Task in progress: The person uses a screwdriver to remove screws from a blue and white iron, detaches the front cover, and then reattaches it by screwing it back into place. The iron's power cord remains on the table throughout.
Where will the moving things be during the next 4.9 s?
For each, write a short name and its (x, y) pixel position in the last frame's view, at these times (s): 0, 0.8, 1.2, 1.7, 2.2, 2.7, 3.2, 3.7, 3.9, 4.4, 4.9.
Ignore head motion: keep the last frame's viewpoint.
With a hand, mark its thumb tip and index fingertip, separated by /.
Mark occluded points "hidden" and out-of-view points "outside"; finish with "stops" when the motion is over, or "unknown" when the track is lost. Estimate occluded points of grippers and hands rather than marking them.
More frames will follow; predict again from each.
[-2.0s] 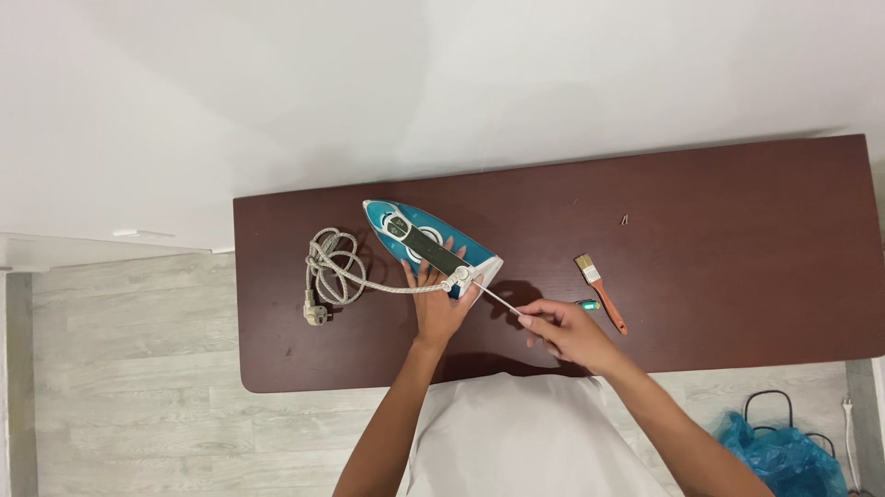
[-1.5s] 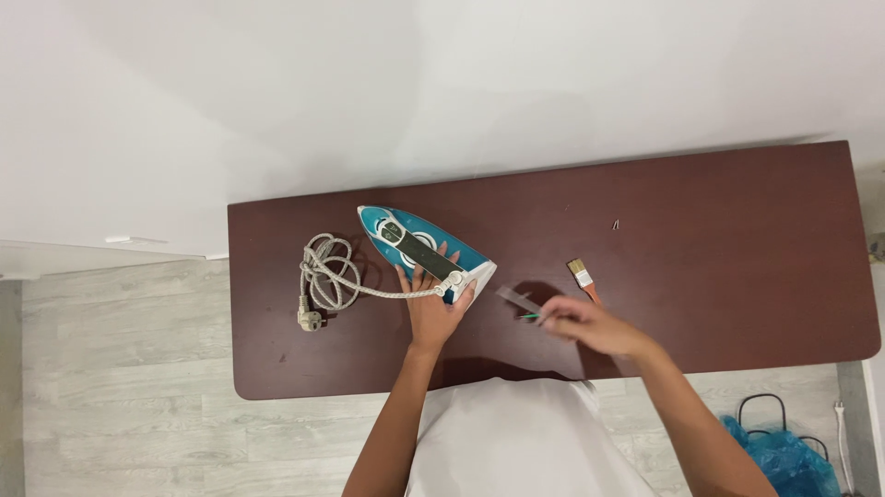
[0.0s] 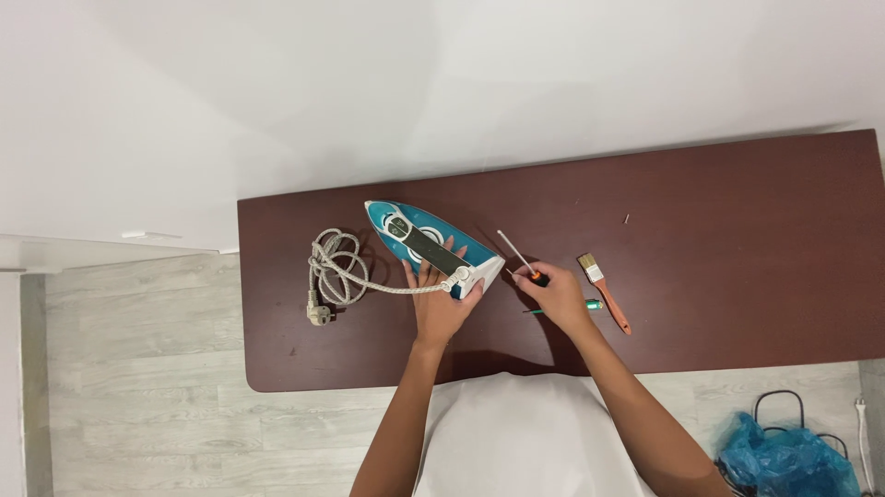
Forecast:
black and orange screwdriver: (528, 265) (515, 258) (517, 262) (518, 260) (520, 261) (518, 261) (540, 283) (538, 305) stops
right hand: (516, 282)/(517, 273) (505, 275)/(505, 271) (501, 274)/(500, 270) (503, 270)/(502, 268) (499, 271)/(500, 268) (499, 272)/(500, 269) (538, 300)/(543, 286) (544, 322)/(541, 307) (544, 320)/(542, 307) (542, 317)/(540, 302) (548, 317)/(552, 306)

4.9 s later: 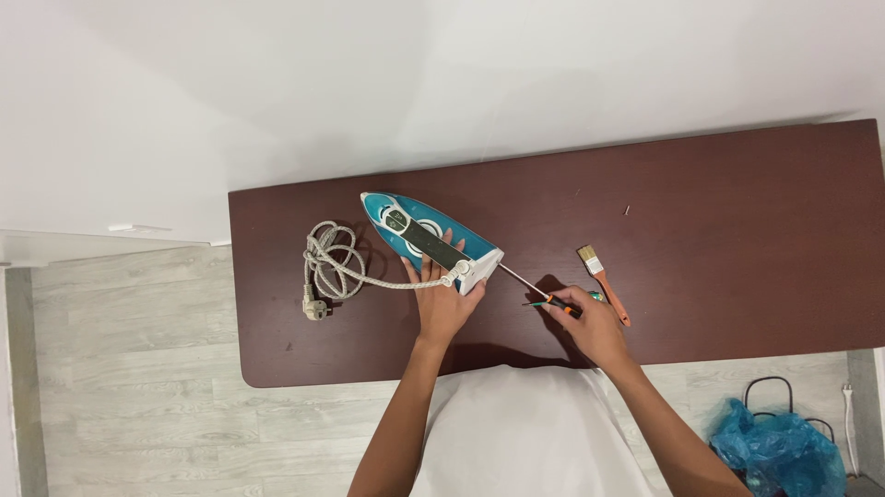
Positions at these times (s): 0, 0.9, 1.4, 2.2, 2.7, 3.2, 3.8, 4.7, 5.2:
black and orange screwdriver: (541, 293) (543, 291) (542, 291) (544, 291) (544, 290) (543, 288) (541, 295) (644, 202) (569, 274)
small metal screw: (626, 210) (626, 210) (626, 210) (626, 210) (626, 210) (626, 210) (626, 210) (622, 211) (580, 240)
left hand: (483, 283)/(463, 243) (484, 283)/(464, 243) (483, 283)/(464, 243) (483, 282)/(463, 242) (484, 282)/(464, 242) (484, 283)/(463, 243) (484, 283)/(464, 242) (484, 284)/(462, 242) (479, 324)/(478, 310)
right hand: (549, 310)/(552, 299) (553, 294)/(555, 311) (540, 307)/(552, 293) (547, 304)/(557, 293) (551, 286)/(557, 313) (548, 290)/(548, 302) (545, 286)/(542, 311) (619, 214)/(627, 216) (546, 289)/(554, 292)

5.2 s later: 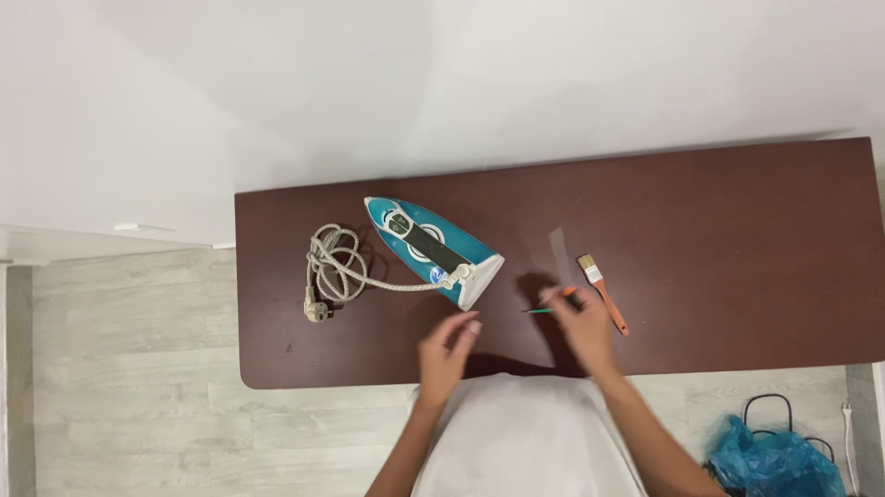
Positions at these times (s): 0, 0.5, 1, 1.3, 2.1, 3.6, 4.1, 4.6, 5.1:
black and orange screwdriver: (567, 279) (506, 323) (521, 347) (526, 346) (522, 340) (516, 345) (517, 339) stops
small metal screw: (578, 247) (531, 277) (478, 312) (478, 316) (477, 308) (475, 306) (475, 305) hidden hidden
left hand: (477, 326)/(476, 312) (490, 333)/(494, 324) (477, 314)/(484, 310) (478, 312)/(486, 308) (478, 310)/(484, 301) (474, 310)/(482, 304) (487, 314)/(493, 304) (489, 312)/(491, 311) (499, 312)/(501, 311)
right hand: (543, 293)/(551, 296) (490, 337)/(495, 328) (529, 368)/(526, 353) (538, 364)/(531, 349) (529, 358)/(525, 336) (519, 356)/(515, 342) (529, 343)/(518, 350) (532, 353)/(534, 345) (530, 360)/(537, 342)

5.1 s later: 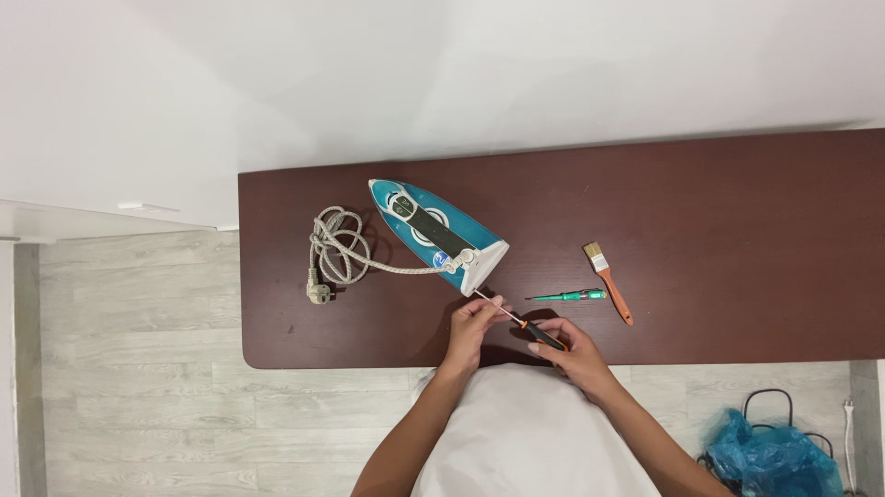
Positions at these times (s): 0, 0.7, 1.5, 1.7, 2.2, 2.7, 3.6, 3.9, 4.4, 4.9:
blue and white iron: (438, 233) (438, 233) (438, 233) (438, 233) (439, 234) (440, 233) (438, 232) (440, 232) (444, 235) (468, 245)
black and orange screwdriver: (521, 322) (518, 323) (515, 324) (515, 322) (515, 325) (514, 326) (518, 327) (516, 329) (611, 275) (567, 231)
left hand: (500, 299)/(503, 298) (414, 262)/(384, 243) (431, 211)/(392, 180) (432, 210)/(391, 181) (432, 210)/(391, 180) (434, 211)/(391, 179) (430, 208)/(391, 177) (430, 210)/(389, 177) (420, 213)/(403, 175) (469, 226)/(466, 179)
right hand: (531, 347)/(538, 330) (525, 345)/(534, 330) (534, 326)/(522, 337) (521, 344)/(523, 322) (519, 327)/(512, 336) (513, 329)/(504, 327) (506, 313)/(493, 313) (505, 313)/(492, 317) (610, 283)/(606, 274) (565, 236)/(566, 225)

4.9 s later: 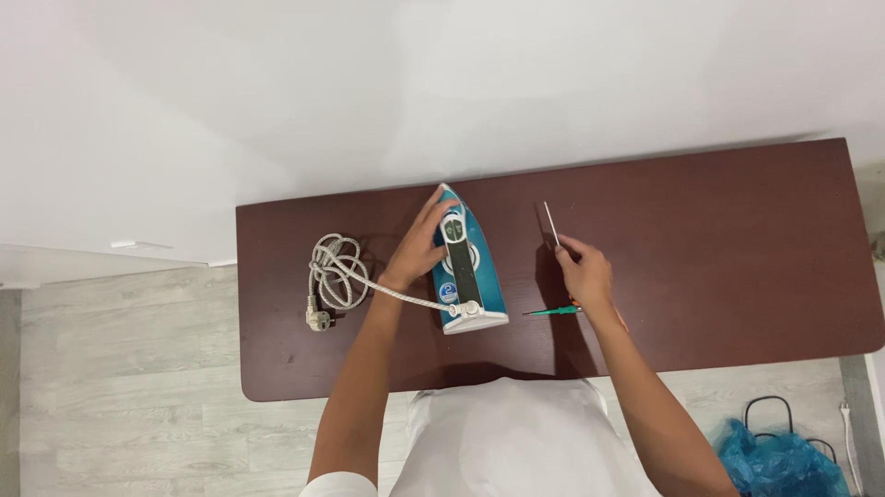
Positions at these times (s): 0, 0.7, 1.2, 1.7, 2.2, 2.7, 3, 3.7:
black and orange screwdriver: (559, 246) (534, 249) (534, 257) stops
orange-handled paintbrush: (621, 322) (621, 322) (596, 281) (568, 250) (548, 249) stops
green tester screwdriver: (560, 311) (560, 311) (560, 311) (560, 311) (564, 311) (611, 282) (569, 256) (568, 257)
coiled power cord with plug: (337, 276) (337, 276) (337, 276) (339, 274) (352, 269) (374, 260) (390, 255) (404, 252)
left hand: (465, 245)/(460, 200) (481, 253)/(477, 200) (414, 298)/(409, 282) (351, 293)/(302, 264) (359, 285)/(324, 260) (376, 280)/(343, 256) (393, 282)/(361, 252) (406, 277)/(382, 244)
right hand: (558, 251)/(557, 240) (531, 252)/(535, 236) (589, 276)/(605, 257) (563, 245)/(572, 231) (566, 317)/(563, 294) (608, 289)/(613, 279) (561, 259)/(570, 253) (567, 256)/(572, 255)

